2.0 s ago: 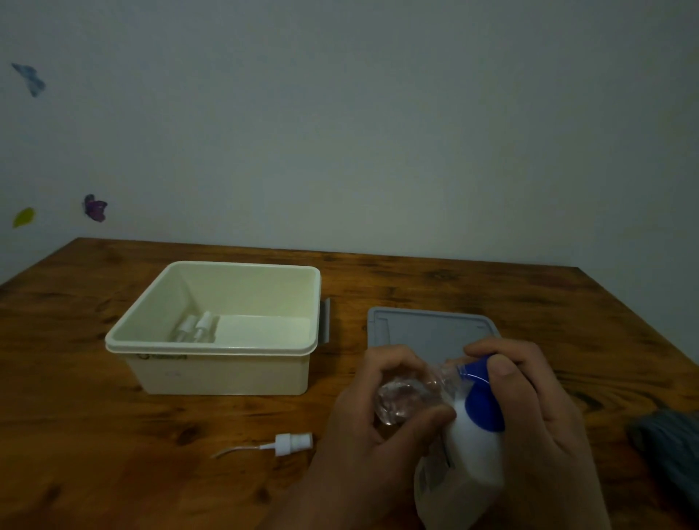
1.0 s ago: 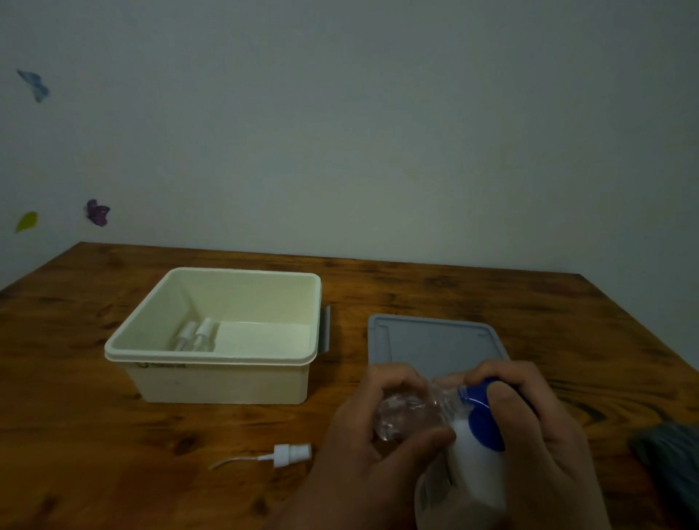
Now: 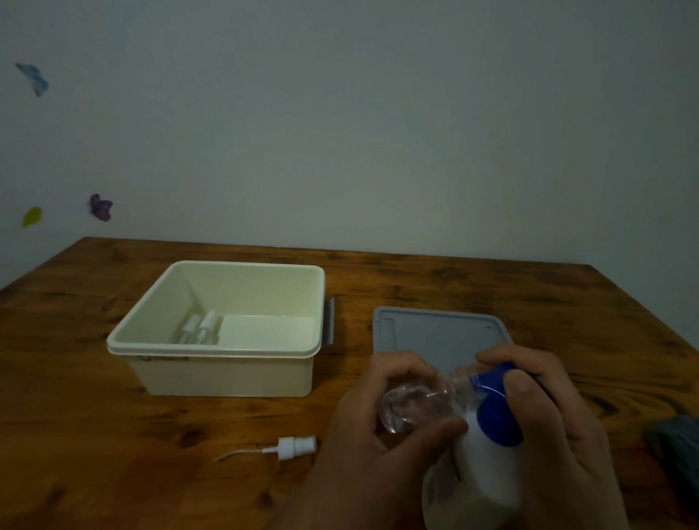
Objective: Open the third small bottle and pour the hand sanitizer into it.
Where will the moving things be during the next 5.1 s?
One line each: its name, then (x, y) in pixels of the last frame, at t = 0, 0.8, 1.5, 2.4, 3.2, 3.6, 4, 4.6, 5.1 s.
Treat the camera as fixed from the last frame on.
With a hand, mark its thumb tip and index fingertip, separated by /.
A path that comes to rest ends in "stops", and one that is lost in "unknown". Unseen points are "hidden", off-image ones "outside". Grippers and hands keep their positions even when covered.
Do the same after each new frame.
white sanitizer bottle with blue pump: (475, 468) (473, 469) (477, 468) (480, 472) (481, 470) (493, 452) (489, 467) (489, 474) (484, 476)
left hand: (472, 434)/(448, 370) (467, 432)/(445, 377) (470, 437)/(449, 378) (480, 435)/(453, 375) (471, 434)/(450, 381) (481, 444)/(459, 371) (473, 445)/(454, 379) (477, 449)/(454, 379) (471, 436)/(453, 383)
right hand: (520, 389)/(479, 357) (500, 385)/(468, 365) (512, 388)/(474, 364) (522, 392)/(481, 362) (508, 386)/(475, 367) (535, 387)/(484, 350) (517, 385)/(474, 361) (536, 396)/(474, 359) (520, 398)/(478, 374)

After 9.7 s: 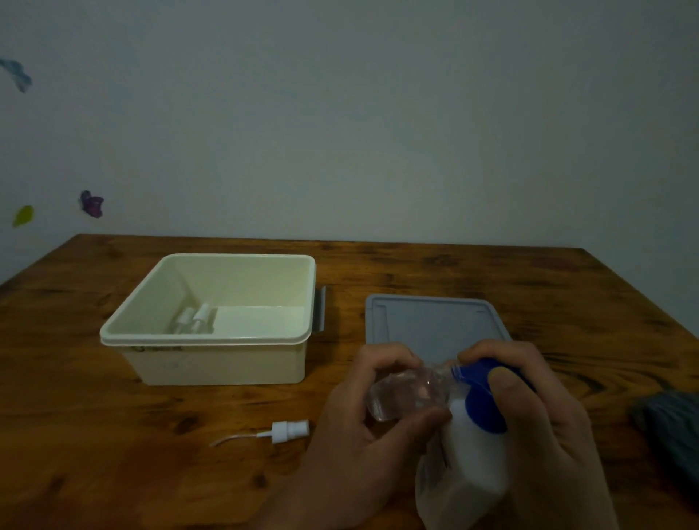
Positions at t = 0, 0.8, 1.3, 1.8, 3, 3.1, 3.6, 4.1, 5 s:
left hand: (448, 415)/(434, 365) (458, 425)/(438, 363) (449, 419)/(435, 363) (451, 418)/(434, 362) (454, 421)/(437, 364) (447, 421)/(435, 366) (457, 422)/(435, 364) (455, 432)/(436, 363) (454, 417)/(436, 361)
right hand: (492, 375)/(461, 350) (508, 375)/(464, 342) (502, 378)/(462, 354) (503, 377)/(463, 354) (499, 377)/(461, 353) (508, 380)/(456, 353) (500, 379)/(464, 353) (507, 370)/(465, 343) (504, 375)/(470, 350)

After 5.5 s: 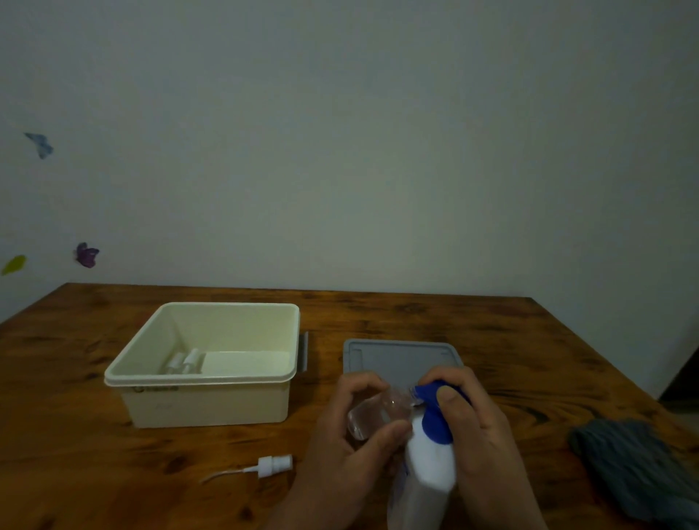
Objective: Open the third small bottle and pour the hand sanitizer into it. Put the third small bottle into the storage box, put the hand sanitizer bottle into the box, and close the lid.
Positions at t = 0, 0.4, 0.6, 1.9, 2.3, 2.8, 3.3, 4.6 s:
small clear plastic bottle: (378, 412) (378, 409) (369, 405) (177, 447) (183, 452) (188, 456) (189, 464) (196, 475)
white spray cap with tube: (271, 466) (271, 466) (271, 466) (271, 466) (268, 464) (301, 399) (290, 411) (235, 438)
white sanitizer bottle with blue pump: (425, 467) (428, 462) (424, 459) (407, 438) stops
left hand: (408, 429)/(397, 387) (413, 428)/(394, 385) (404, 425)/(384, 384) (202, 457)/(183, 427) (210, 464)/(189, 434) (215, 468)/(198, 436) (219, 477)/(206, 439) (227, 484)/(214, 444)
right hand: (434, 391)/(416, 384) (445, 390)/(418, 373) (446, 392)/(418, 364) (230, 460)/(227, 429) (248, 456)/(249, 443) (278, 416)/(280, 398) (269, 434)/(267, 410) (215, 460)/(206, 445)

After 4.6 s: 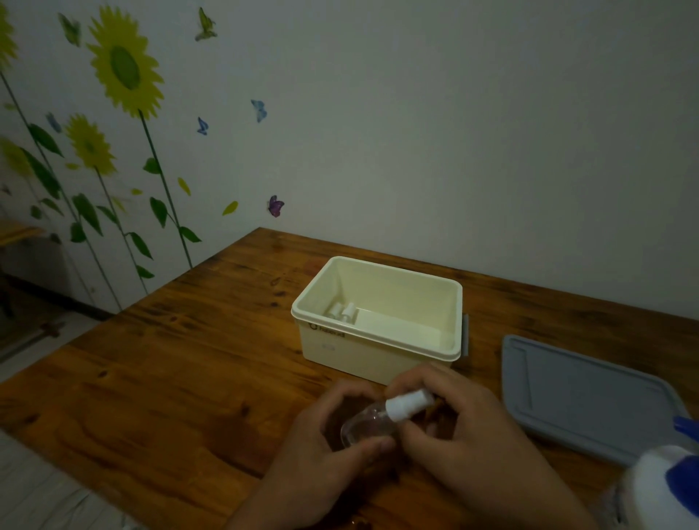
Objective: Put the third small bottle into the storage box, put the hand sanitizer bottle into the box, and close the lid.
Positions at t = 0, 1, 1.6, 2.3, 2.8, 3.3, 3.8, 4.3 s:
small clear plastic bottle: (367, 424) (367, 429) (368, 430) (368, 432) (363, 426) (362, 425) (382, 370) (369, 274)
white spray cap with tube: (407, 404) (409, 409) (411, 408) (409, 416) (398, 403) (395, 394) (407, 326) (376, 239)
left hand: (395, 446)/(385, 402) (397, 450)/(393, 404) (399, 455)/(394, 405) (397, 453)/(395, 411) (393, 443)/(385, 402) (393, 439)/(387, 393) (395, 383)/(390, 332) (380, 271)/(373, 250)
right hand: (393, 420)/(387, 403) (380, 428)/(398, 396) (392, 427)/(401, 392) (397, 432)/(393, 406) (381, 423)/(380, 401) (375, 413)/(377, 408) (391, 342)/(391, 316) (368, 242)/(371, 243)

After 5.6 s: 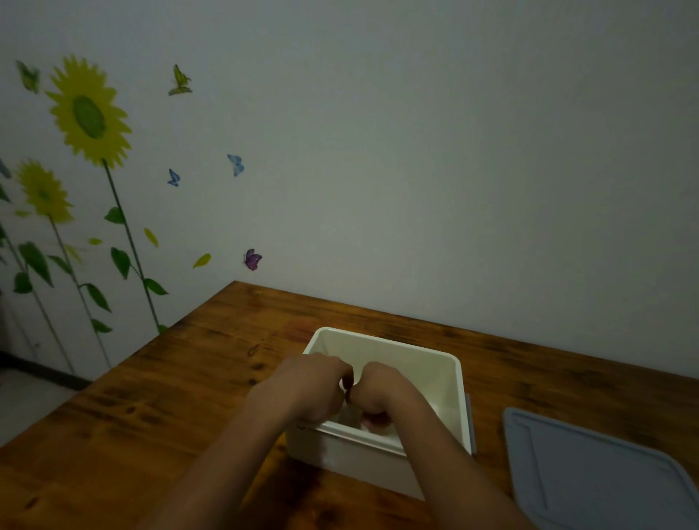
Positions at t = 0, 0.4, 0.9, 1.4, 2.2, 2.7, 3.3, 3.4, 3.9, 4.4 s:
left hand: (340, 384)/(357, 377) (357, 358)/(368, 350) (416, 440)/(423, 415) (519, 522)/(540, 515) outside outside outside outside outside outside
right hand: (353, 394)/(361, 407) (359, 364)/(363, 381) (447, 428)/(439, 421) (540, 517)/(531, 475) outside outside outside outside outside outside

